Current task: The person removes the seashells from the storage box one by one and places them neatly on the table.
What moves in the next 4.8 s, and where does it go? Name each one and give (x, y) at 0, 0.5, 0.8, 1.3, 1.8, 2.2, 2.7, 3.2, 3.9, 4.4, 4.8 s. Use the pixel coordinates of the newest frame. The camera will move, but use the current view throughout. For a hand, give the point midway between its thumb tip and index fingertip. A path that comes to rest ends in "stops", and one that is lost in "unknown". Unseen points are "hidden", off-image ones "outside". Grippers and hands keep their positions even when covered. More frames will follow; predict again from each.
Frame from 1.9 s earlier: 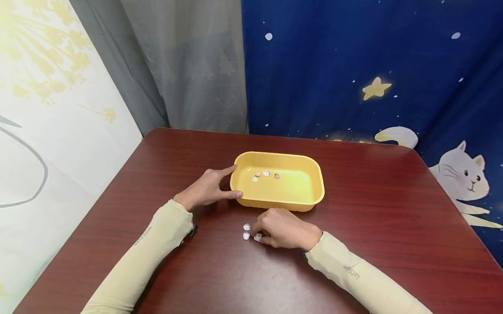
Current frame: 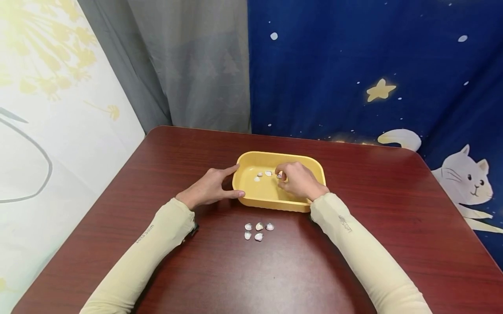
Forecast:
purple-grey seashell: (280, 176) (280, 177) (281, 181) (282, 181) (285, 181) (286, 182) (285, 189) (282, 201) (278, 224) (274, 234) (272, 236)
right hand: (274, 179) (276, 180) (278, 183) (278, 184) (279, 184) (280, 186) (279, 193) (276, 204) (272, 228) (269, 238) (269, 240)

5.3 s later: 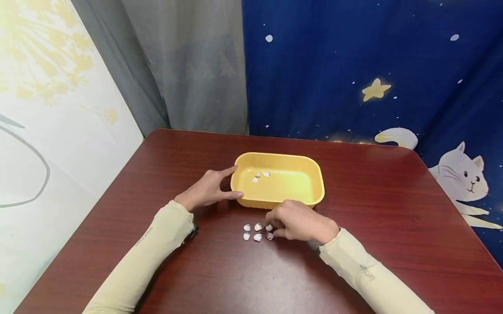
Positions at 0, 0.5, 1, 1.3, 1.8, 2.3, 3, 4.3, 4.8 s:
broad white seashell: (266, 174) (266, 174) (266, 174) (266, 174) (269, 182) (269, 184) (274, 183) (273, 217) (279, 224)
right hand: (266, 233) (263, 199) (264, 183) (264, 180) (265, 184) (264, 185) (269, 184) (268, 219) (277, 228)

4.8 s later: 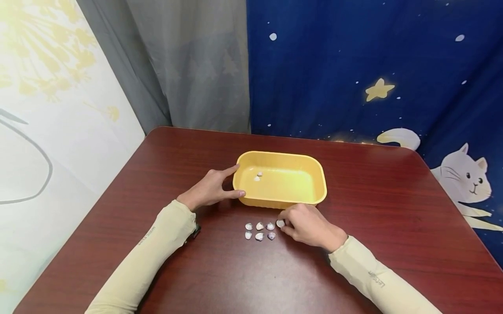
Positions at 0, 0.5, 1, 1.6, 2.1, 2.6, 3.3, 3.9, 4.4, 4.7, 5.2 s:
small white seashell: (257, 179) (257, 179) (257, 179) (257, 179) (257, 179) (257, 179) (260, 183) (264, 182) (264, 183) (265, 184) (273, 185)
right hand: (279, 228) (279, 229) (277, 224) (266, 189) (259, 183) (257, 180) (257, 186) (259, 181) (260, 184) (263, 184) (269, 187)

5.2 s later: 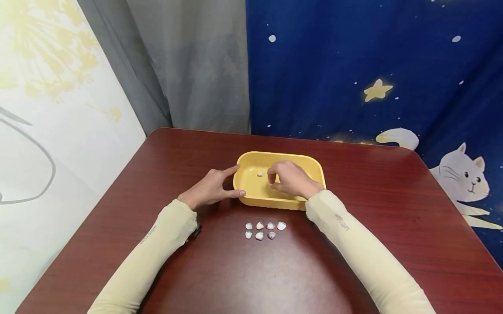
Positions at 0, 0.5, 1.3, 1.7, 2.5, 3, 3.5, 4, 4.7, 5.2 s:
small white seashell: (273, 185) (283, 205) (284, 235) stops
right hand: (269, 187) (277, 206) (280, 238) (280, 238) (270, 201) (262, 185) (261, 177) (258, 178) (253, 184) (257, 184)

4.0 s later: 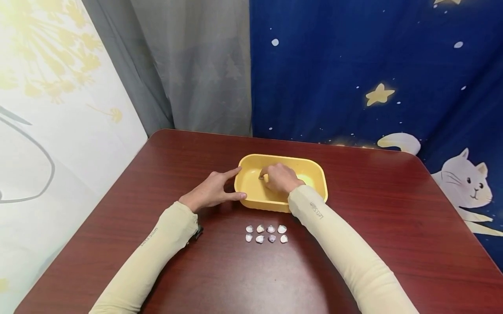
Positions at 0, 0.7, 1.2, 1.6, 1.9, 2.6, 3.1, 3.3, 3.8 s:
small brown-edged seashell: (262, 177) (258, 183) (260, 183) (264, 184) (265, 186) (274, 189) (281, 199) (286, 206) (294, 224)
right hand: (259, 181) (254, 186) (258, 186) (261, 186) (262, 186) (269, 191) (276, 201) (281, 208) (291, 228)

